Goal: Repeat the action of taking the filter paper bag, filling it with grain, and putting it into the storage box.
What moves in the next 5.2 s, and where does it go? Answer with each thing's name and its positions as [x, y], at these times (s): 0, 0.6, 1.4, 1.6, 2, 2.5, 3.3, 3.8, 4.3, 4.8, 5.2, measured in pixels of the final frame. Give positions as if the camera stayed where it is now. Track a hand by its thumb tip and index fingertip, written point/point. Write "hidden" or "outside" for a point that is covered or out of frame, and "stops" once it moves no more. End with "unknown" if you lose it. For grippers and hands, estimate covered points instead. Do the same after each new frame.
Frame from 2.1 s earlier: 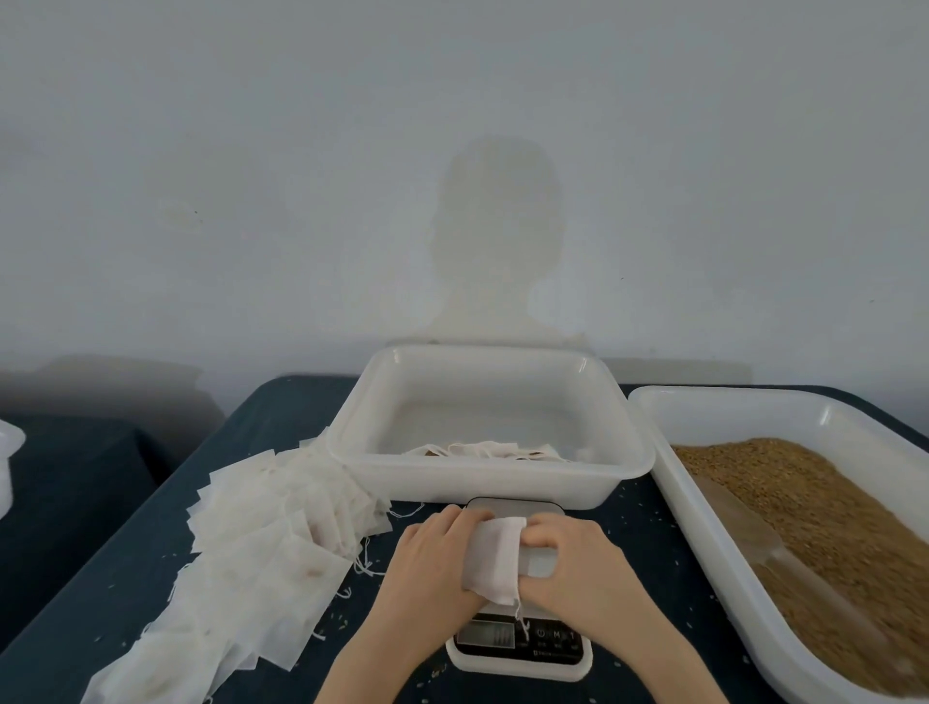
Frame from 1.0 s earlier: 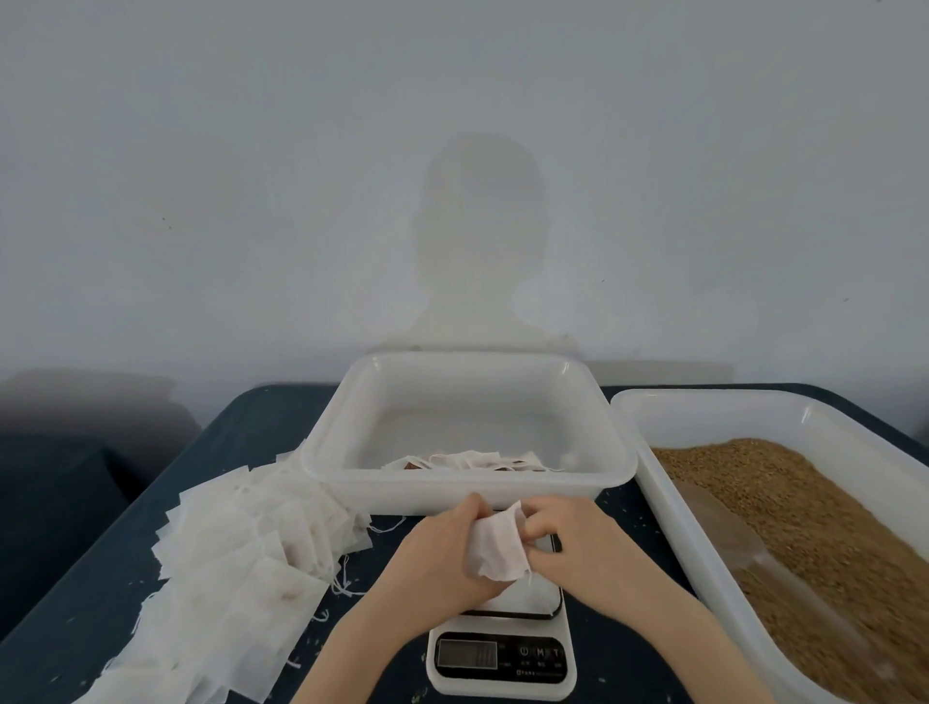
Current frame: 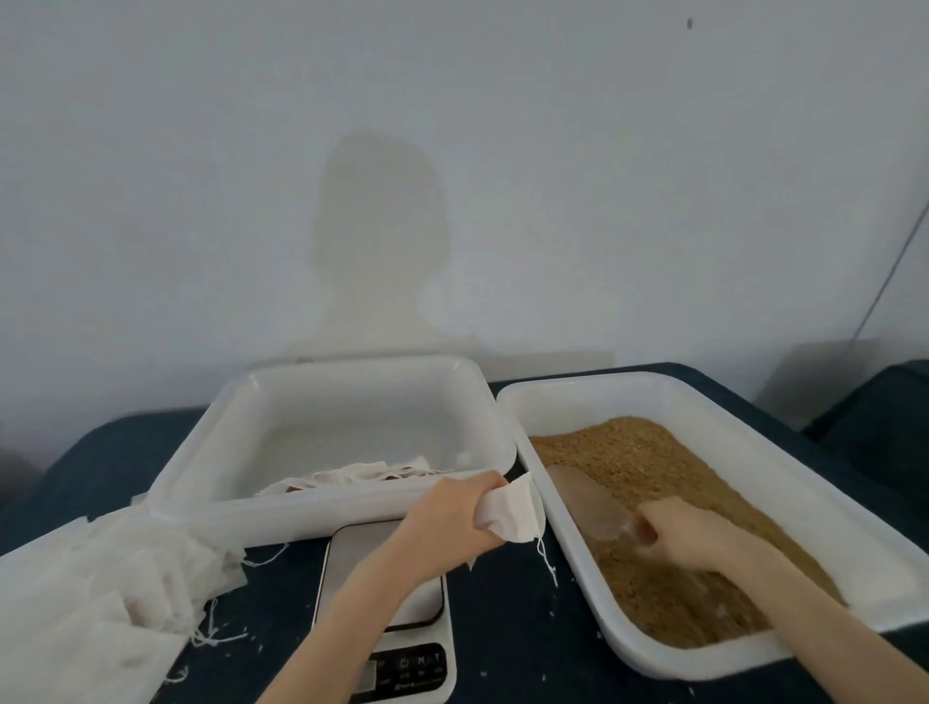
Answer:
clear plastic scoop: [627, 524] [692, 514] [659, 499] [635, 489] [584, 501] [544, 499] [522, 468] [472, 418] [503, 432] [639, 456] [708, 498]
white drawstring filter bag: [508, 511] [504, 517] [496, 525] [488, 521] [470, 517] [453, 515] [452, 501] [436, 486] [438, 483] [478, 492] [513, 510]
left hand: [508, 531]/[513, 509] [505, 535]/[508, 522] [501, 543]/[502, 531] [499, 540]/[496, 523] [494, 543]/[480, 509] [485, 541]/[478, 488] [472, 511]/[466, 465] [473, 499]/[453, 469] [467, 493]/[442, 440] [509, 506]/[494, 444] [545, 532]/[527, 453]
right hand: [629, 549]/[640, 542] [734, 490]/[712, 498] [694, 532]/[673, 515] [672, 519]/[642, 502] [630, 518]/[591, 501] [586, 512]/[544, 490] [556, 463]/[527, 451] [512, 369]/[465, 383] [533, 409]/[494, 401] [655, 472]/[634, 442] [719, 493]/[716, 505]

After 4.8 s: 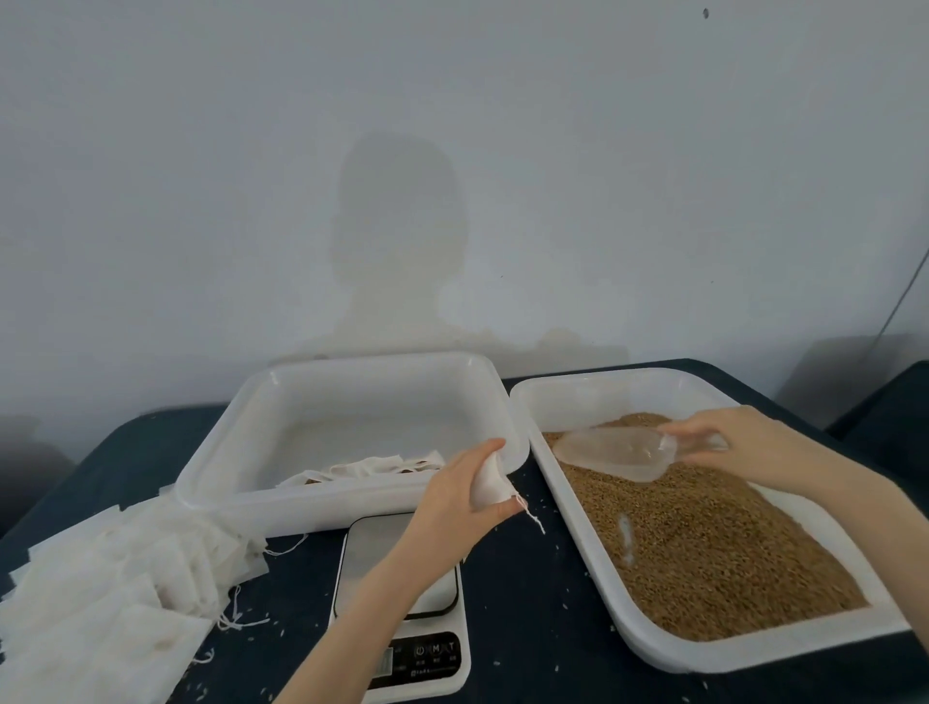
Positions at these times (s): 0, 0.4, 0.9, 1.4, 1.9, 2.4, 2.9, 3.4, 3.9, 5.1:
clear plastic scoop: [652, 450] [723, 494] [714, 524] [728, 514] [682, 511] [650, 484] [623, 483] [581, 410] [533, 405] [667, 516]
white drawstring filter bag: [491, 485] [529, 502] [537, 503] [533, 503] [533, 502] [541, 502] [534, 503] [519, 487] [505, 479] [394, 546]
left hand: [521, 499]/[506, 438] [557, 525]/[539, 447] [572, 527]/[556, 445] [564, 526]/[545, 444] [568, 524]/[539, 435] [579, 527]/[565, 447] [567, 530]/[537, 443] [551, 488]/[517, 426] [533, 475]/[499, 432] [389, 532]/[405, 530]
right hand: [669, 467]/[647, 436] [734, 489]/[732, 501] [734, 524]/[709, 518] [724, 509]/[731, 512] [713, 531]/[668, 507] [678, 500]/[640, 469] [639, 495]/[622, 481] [626, 387]/[560, 375] [569, 354]/[537, 378] [678, 530]/[680, 527]

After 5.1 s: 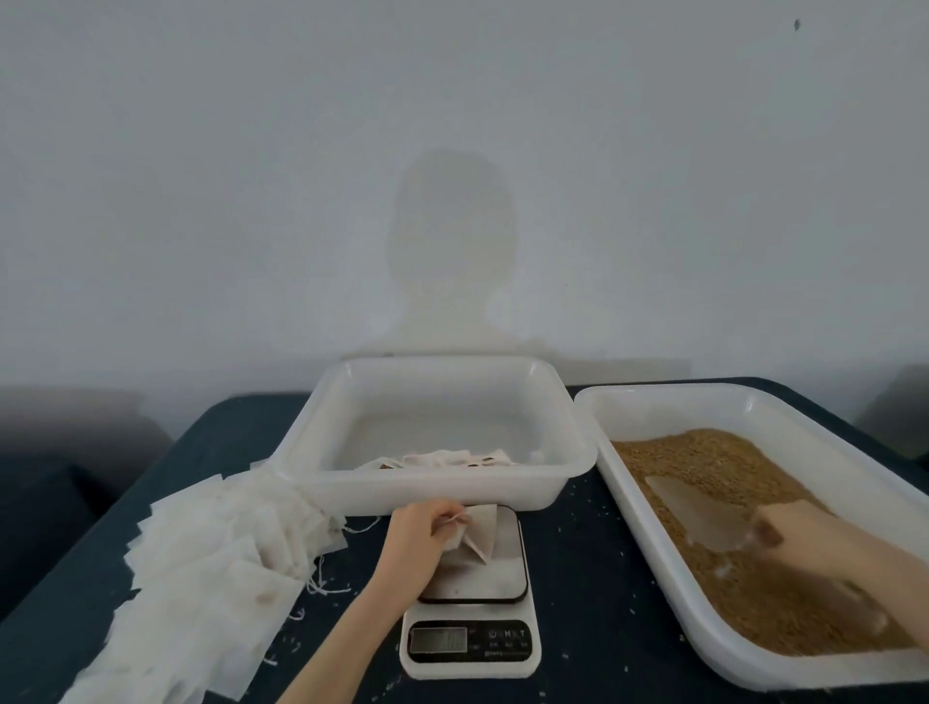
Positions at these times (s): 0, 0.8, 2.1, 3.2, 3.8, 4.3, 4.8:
clear plastic scoop: [740, 533] [702, 534] stops
white drawstring filter bag: [472, 533] [447, 534] [422, 517] [375, 458] [361, 466] hidden hidden
white drawstring filter bag: [239, 624] [239, 624] [239, 624] [239, 624] [239, 624] [239, 624] [260, 634]
left hand: [460, 521]/[477, 521] [356, 536]/[374, 527] [386, 556]/[385, 524] [353, 443]/[364, 447] [320, 448]/[340, 444] [264, 613]/[283, 568] [279, 671]/[290, 619]
right hand: [752, 548]/[754, 546] [508, 529]/[504, 532] [436, 541]/[418, 514] [384, 442]/[375, 445] [375, 451]/[365, 447] [298, 578]/[280, 584] [290, 580]/[287, 610]

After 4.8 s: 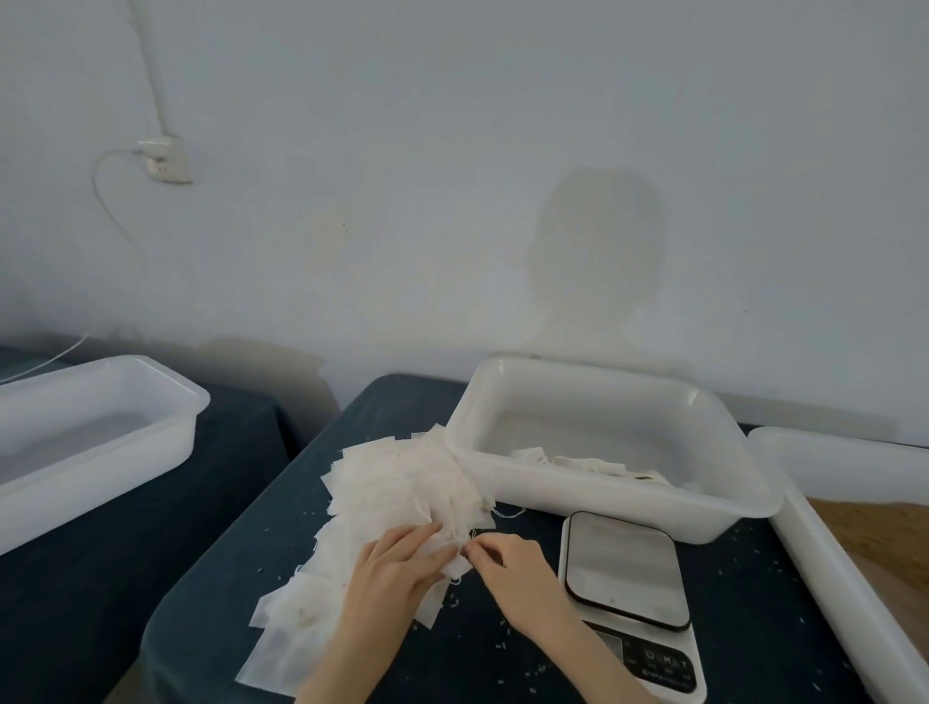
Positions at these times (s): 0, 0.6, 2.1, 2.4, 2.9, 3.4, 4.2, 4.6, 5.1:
clear plastic scoop: [900, 595] [900, 595] [900, 595] [900, 595] [900, 595] [900, 595] outside outside outside
white drawstring filter bag: [434, 581] [454, 564] [659, 524] [660, 523] [675, 520] [728, 525] [775, 538] [797, 554] [801, 560]
left hand: [445, 619]/[460, 576] [481, 594]/[457, 499] [651, 544]/[646, 463] [646, 547]/[660, 468] [659, 533]/[659, 492] [682, 544]/[697, 527] [747, 563]/[747, 543] [760, 579]/[763, 567] [764, 585]/[770, 569]
right hand: [464, 542]/[457, 567] [467, 553]/[461, 537] [648, 528]/[619, 524] [652, 530]/[657, 544] [674, 526]/[681, 545] [732, 521]/[757, 561] outside outside outside

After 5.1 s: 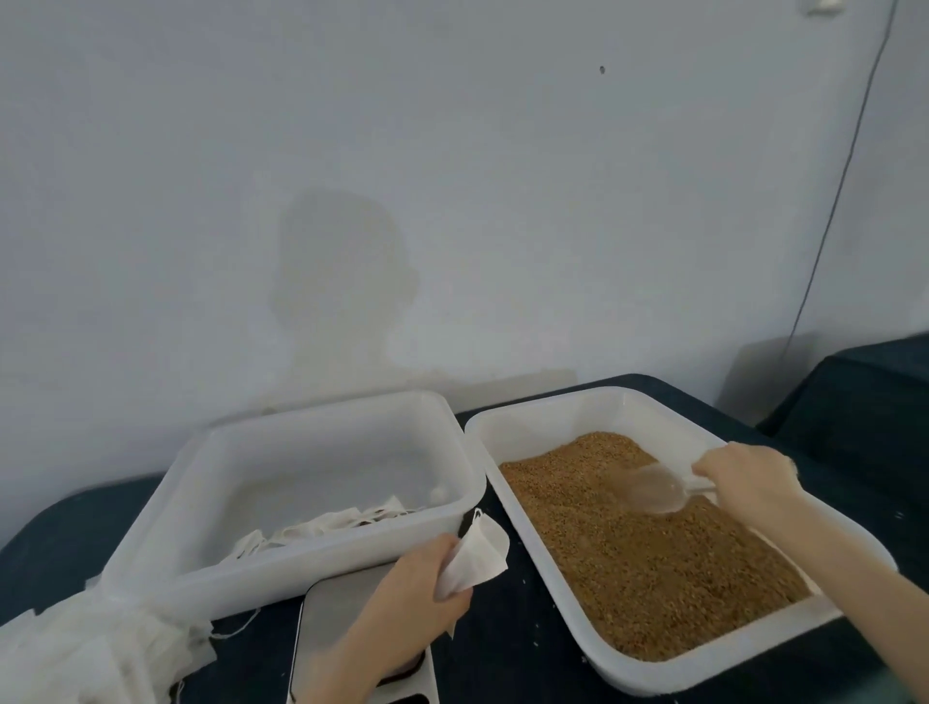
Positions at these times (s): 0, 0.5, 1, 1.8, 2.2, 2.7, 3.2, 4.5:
clear plastic scoop: [674, 488] [640, 517] [613, 509] [548, 538] [516, 537] [459, 508] [451, 488] [679, 527]
white drawstring filter bag: [473, 556] [469, 561] [467, 557] [448, 569] [428, 574] [412, 561] [411, 556] [458, 585]
left hand: [469, 584]/[475, 563] [465, 593]/[473, 572] [464, 590]/[473, 570] [471, 597]/[455, 523] [460, 599]/[436, 518] [455, 575]/[418, 523] [450, 567]/[415, 530] [480, 603]/[486, 531]
right hand: [743, 486]/[721, 495] [675, 537]/[661, 531] [647, 532]/[618, 515] [592, 551]/[562, 533] [558, 543]/[529, 526] [509, 455]/[498, 467] [484, 445]/[452, 438] [687, 527]/[680, 515]

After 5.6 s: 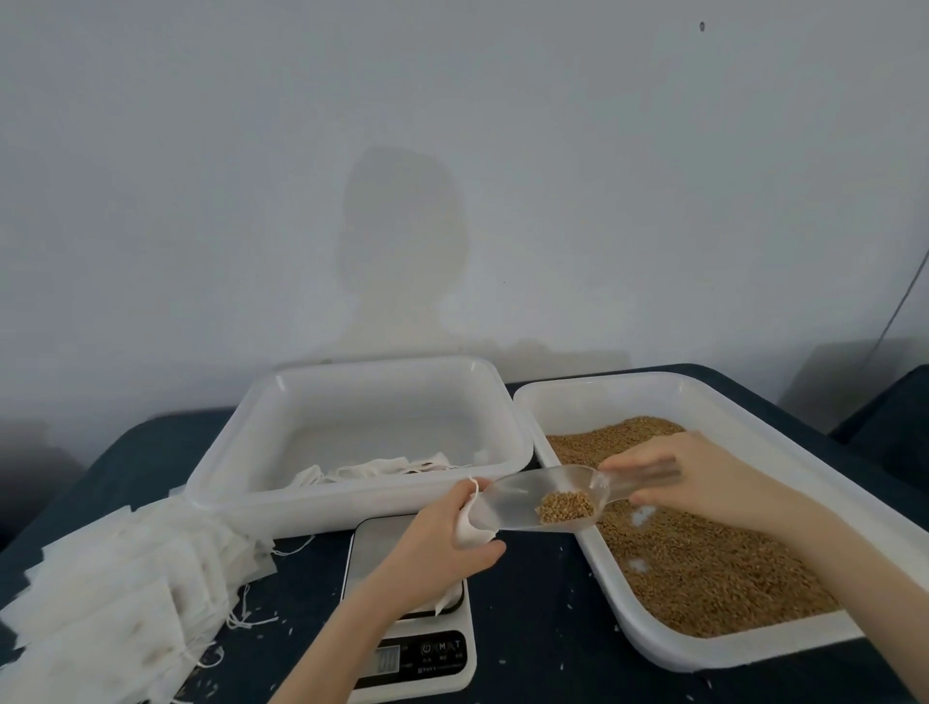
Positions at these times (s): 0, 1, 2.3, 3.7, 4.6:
clear plastic scoop: [585, 492] [511, 443] [677, 505] [639, 538] [639, 538]
white drawstring filter bag: [470, 528] [461, 507] [435, 536] [384, 556] [367, 557]
left hand: [501, 541]/[500, 495] [503, 520]/[475, 488] [450, 526]/[452, 528] [272, 575]/[293, 566] [275, 588]/[297, 577]
right hand: [623, 498]/[595, 467] [532, 403]/[486, 405] [692, 536]/[690, 526] [435, 551]/[429, 550] [372, 542]/[371, 544]

